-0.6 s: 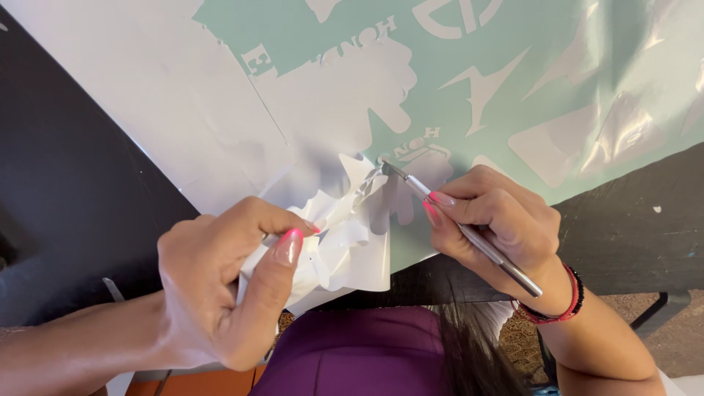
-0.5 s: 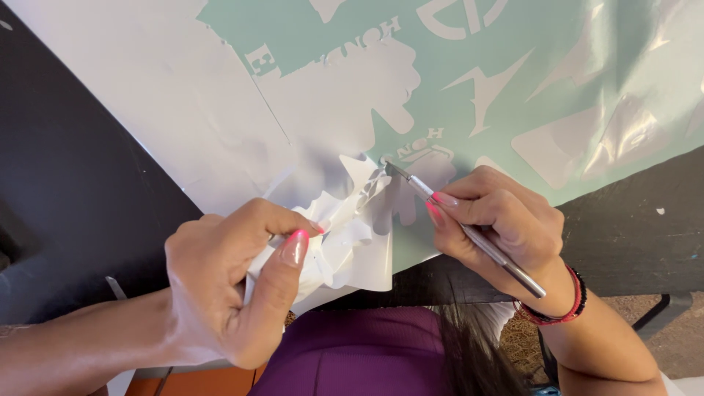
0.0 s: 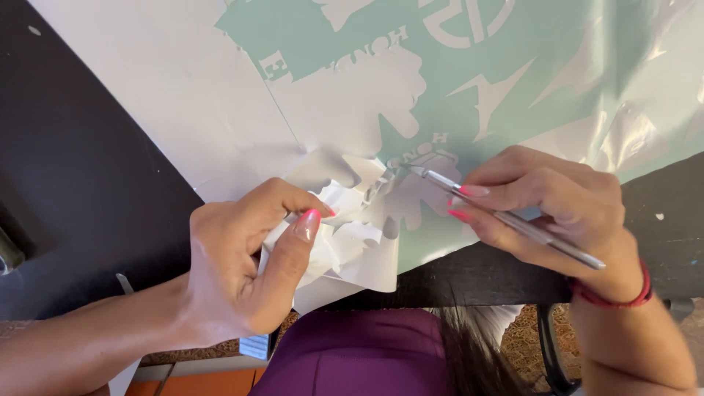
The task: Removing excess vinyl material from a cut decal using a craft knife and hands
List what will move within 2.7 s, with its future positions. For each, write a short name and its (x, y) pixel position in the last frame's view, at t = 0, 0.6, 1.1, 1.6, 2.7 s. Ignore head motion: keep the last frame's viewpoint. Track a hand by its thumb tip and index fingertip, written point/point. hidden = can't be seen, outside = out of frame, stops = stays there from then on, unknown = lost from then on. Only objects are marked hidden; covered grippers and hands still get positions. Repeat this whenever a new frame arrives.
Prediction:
silver craft knife: (503, 216) (496, 201) (505, 200) (496, 199) (518, 183)
left hand: (305, 216)/(324, 225) (305, 209)/(324, 219) (303, 215)/(325, 221) (306, 230)/(335, 233) (281, 219)/(309, 210)
right hand: (460, 214)/(482, 202) (464, 193)/(479, 194) (471, 192)/(486, 193) (468, 191)/(482, 194) (485, 191)/(480, 191)

